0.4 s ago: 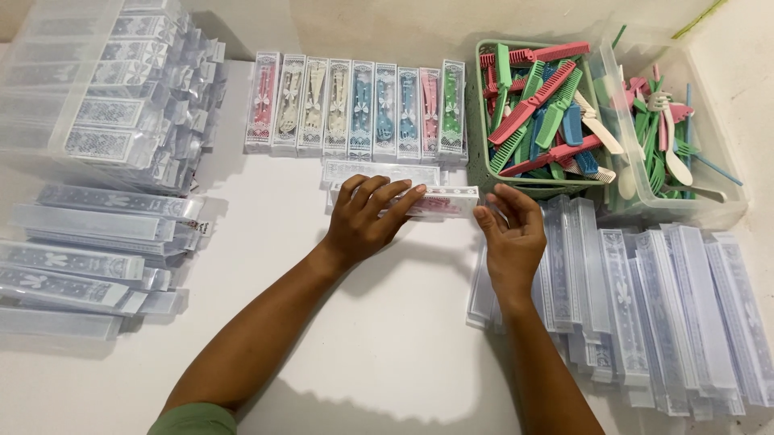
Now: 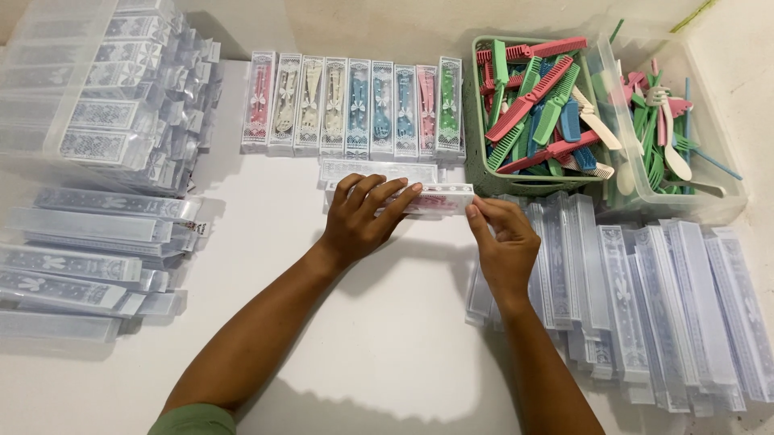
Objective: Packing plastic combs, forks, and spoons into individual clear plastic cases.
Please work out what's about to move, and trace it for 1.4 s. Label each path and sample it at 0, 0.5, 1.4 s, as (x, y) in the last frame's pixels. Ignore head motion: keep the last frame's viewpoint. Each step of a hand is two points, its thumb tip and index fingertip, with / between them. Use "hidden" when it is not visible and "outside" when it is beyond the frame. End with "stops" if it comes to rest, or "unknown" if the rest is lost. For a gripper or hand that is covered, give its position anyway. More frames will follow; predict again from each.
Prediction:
clear plastic case with pink combs: (400, 199) (392, 198) (450, 140)
left hand: (409, 204)/(417, 187) (405, 204)/(412, 200) (422, 228)/(433, 215)
right hand: (472, 211)/(474, 200) (468, 219)/(472, 202) (442, 230)/(446, 218)

